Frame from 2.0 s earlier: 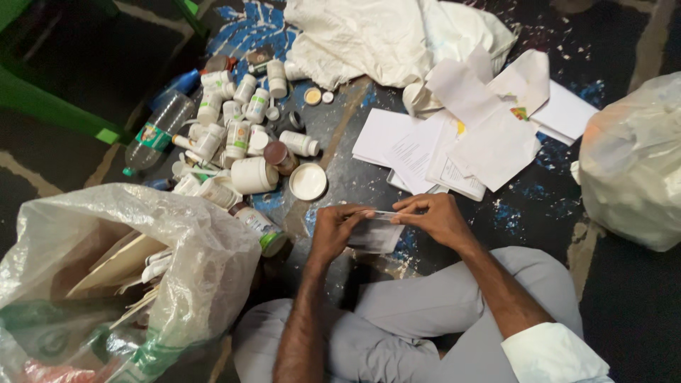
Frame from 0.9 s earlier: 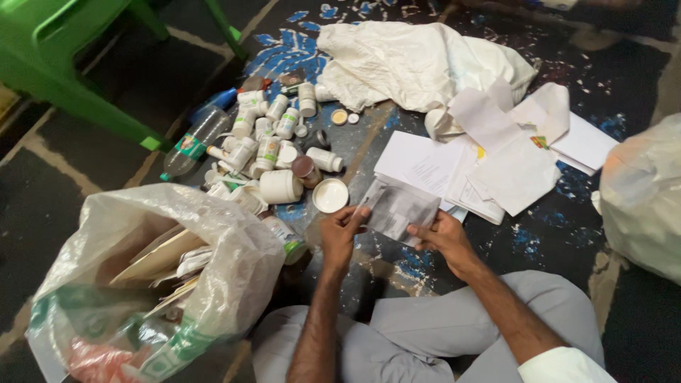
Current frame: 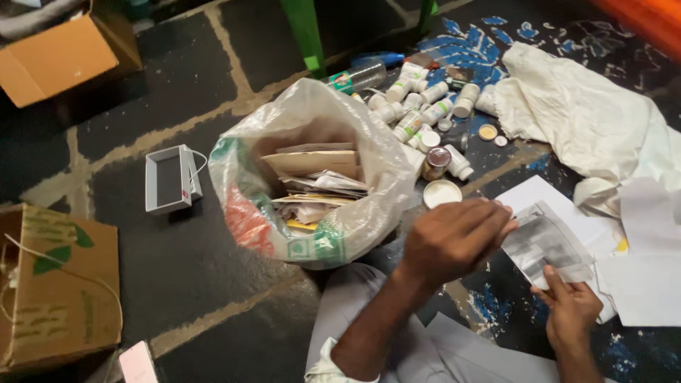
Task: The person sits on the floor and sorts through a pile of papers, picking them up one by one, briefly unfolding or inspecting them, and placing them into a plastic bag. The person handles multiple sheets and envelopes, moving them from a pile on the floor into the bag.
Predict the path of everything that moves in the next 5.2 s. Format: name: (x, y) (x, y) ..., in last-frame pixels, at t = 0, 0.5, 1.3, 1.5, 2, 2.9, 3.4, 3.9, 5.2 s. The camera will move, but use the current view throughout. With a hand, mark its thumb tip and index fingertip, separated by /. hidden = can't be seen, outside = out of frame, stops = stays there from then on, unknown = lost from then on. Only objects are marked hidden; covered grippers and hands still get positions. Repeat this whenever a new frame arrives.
folded grey printed paper: (546, 248) (547, 238) (298, 168) (306, 162) hidden hidden hidden hidden hidden
large white paper sheet: (645, 285) (645, 285) (645, 285) (645, 285) (645, 285) (645, 285) (658, 286) (655, 285) (554, 280)
bunch of tan cardboard pieces: (311, 163) (311, 163) (310, 195) (306, 193) (296, 190) (303, 156) stops
left hand: (502, 220)/(496, 204) (345, 174)/(308, 137) (336, 201)/(326, 217) (336, 198)/(323, 209) (330, 197)/(321, 190) (452, 212)/(465, 195) (524, 249)/(536, 237) (521, 248)/(529, 237) (532, 262)/(530, 231)
right hand: (550, 271)/(553, 269) (553, 264)/(556, 258) (337, 193)/(325, 165) (339, 166)/(339, 164) (328, 166)/(332, 168) (586, 310)/(614, 294) (617, 306)/(633, 286) (623, 306)/(636, 290) (608, 294)/(593, 283)

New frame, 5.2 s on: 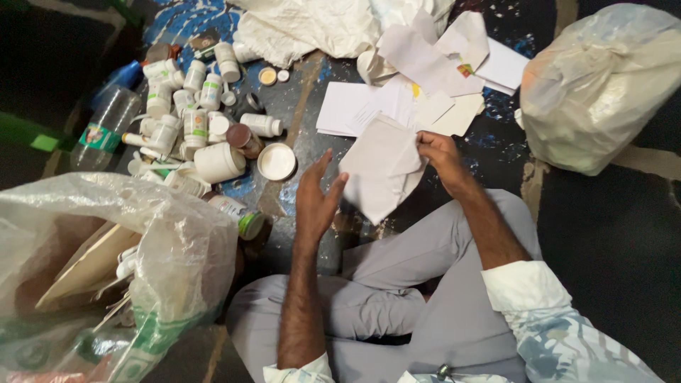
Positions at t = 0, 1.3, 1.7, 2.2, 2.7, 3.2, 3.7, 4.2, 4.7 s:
large white paper sheet: (381, 167) (349, 125) (344, 133) (342, 132) (333, 133) (53, 328) (16, 325) (52, 293) (81, 295)
bunch of tan cardboard pieces: (89, 266) (89, 266) (89, 266) (88, 274) (150, 280) (150, 286) (145, 292) (140, 273) (126, 291)
left hand: (347, 176)/(328, 152) (313, 177)/(320, 167) (297, 193)/(283, 174) (77, 279)/(14, 279) (147, 297)/(141, 305) (138, 306)/(140, 319) (130, 313)/(122, 318) (139, 297)/(148, 297) (126, 309)/(127, 309)
right hand: (415, 146)/(404, 145) (366, 160)/(359, 154) (375, 155)/(373, 155) (372, 151)/(373, 153) (384, 152)/(371, 143) (106, 307)/(49, 317) (45, 301)/(14, 313) (75, 271)/(62, 277) (107, 277)/(95, 281)

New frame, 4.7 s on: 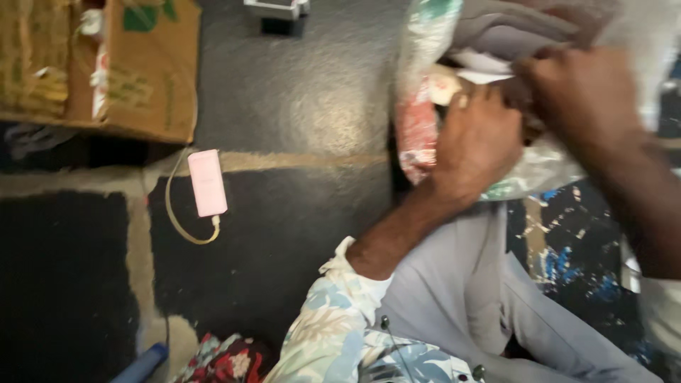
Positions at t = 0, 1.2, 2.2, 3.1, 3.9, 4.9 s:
bunch of tan cardboard pieces: (468, 94) (480, 59) (496, 55) stops
left hand: (512, 130)/(500, 125) (597, 129)/(566, 110) (640, 245)/(655, 236) (626, 254)/(665, 239) (615, 248)/(646, 234) (650, 263)/outside
right hand: (534, 93)/(526, 82) (645, 229)/(672, 211) (628, 314)/(635, 303) (674, 304)/outside (671, 307)/outside outside

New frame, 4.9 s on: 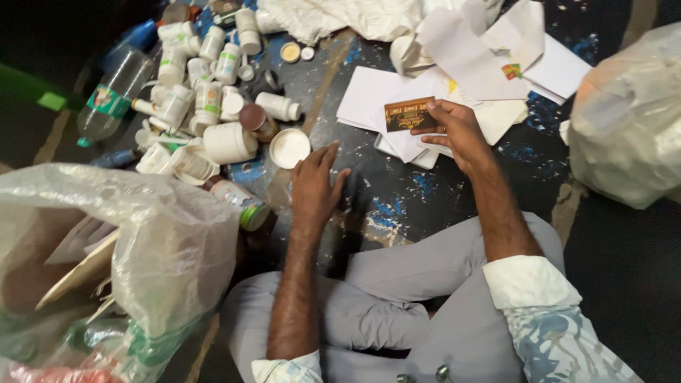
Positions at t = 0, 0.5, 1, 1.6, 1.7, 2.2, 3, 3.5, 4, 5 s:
small brown card with white back: (411, 115) (389, 108) (314, 124) hidden hidden hidden hidden hidden hidden hidden
long pale pink paper: (467, 57) (467, 57) (467, 57) (467, 57) (467, 57) (467, 57) (467, 57) (468, 55) (395, 124) (372, 164)
left hand: (348, 173)/(335, 143) (310, 164)/(297, 141) (76, 302)/(32, 301) (89, 290)/(49, 289) (87, 290)/(53, 287) (128, 276)/(81, 262) (327, 156)/(324, 143) (339, 158)/(335, 145) (364, 168)/(346, 143) (362, 179)/(357, 155)
right hand: (430, 106)/(420, 111) (385, 120)/(387, 101) (276, 167)/(275, 148) outside outside (264, 182)/(255, 162) (420, 126)/(437, 98) (425, 92)/(451, 63) (422, 140)/(422, 125) (390, 177)/(391, 155)

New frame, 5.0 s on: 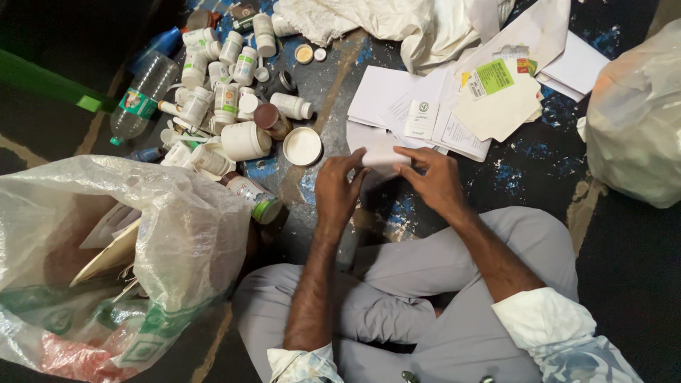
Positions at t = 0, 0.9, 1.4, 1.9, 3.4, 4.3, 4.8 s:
long pale pink paper: (380, 157) (386, 169) (385, 184) (367, 177) (84, 246) (117, 258) (134, 248)
bunch of tan cardboard pieces: (110, 255) (110, 255) (110, 255) (110, 255) (123, 257) (146, 268) (148, 268)
left hand: (369, 171)/(363, 147) (361, 167)/(359, 165) (370, 175)/(367, 165) (346, 160)/(345, 157) (129, 263)/(73, 268) (132, 277)/(124, 281) (140, 284)/(134, 279)
right hand: (396, 169)/(397, 147) (406, 161)/(404, 158) (394, 173)/(393, 171) (388, 183)/(391, 177) (57, 283)/(16, 282) (76, 273)/(78, 276) (123, 267)/(117, 259)

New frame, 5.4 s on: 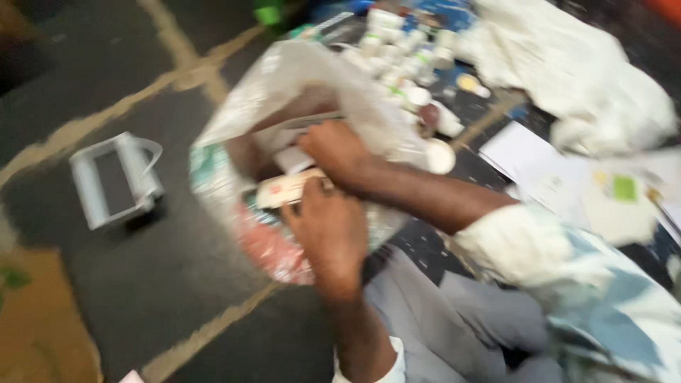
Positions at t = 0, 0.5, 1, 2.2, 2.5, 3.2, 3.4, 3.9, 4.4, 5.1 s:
small white printed tag: (551, 188) (551, 188) (551, 188) (526, 197) (538, 181) hidden hidden hidden hidden hidden
bunch of tan cardboard pieces: (293, 189) (323, 168) (335, 176) (335, 176) (335, 176) (335, 176) (335, 176) hidden hidden hidden
left hand: (348, 198)/(333, 188) (402, 171)/(383, 155) (553, 203)/(560, 188) (534, 206)/(523, 179) (535, 188)/(534, 171) (311, 147)/(313, 142) (308, 142)/(304, 140) (316, 157)/(297, 159) (430, 174)/(388, 155) (458, 191)/(465, 152)
right hand: (314, 158)/(315, 155) (435, 193)/(433, 179) (600, 234)/(609, 227) (566, 204)/(547, 203) (572, 203)/(555, 191) (557, 203)/(549, 195) (554, 208)/(549, 199) (544, 219)/(544, 210) (535, 228)/(535, 220) (517, 229)/(518, 219)

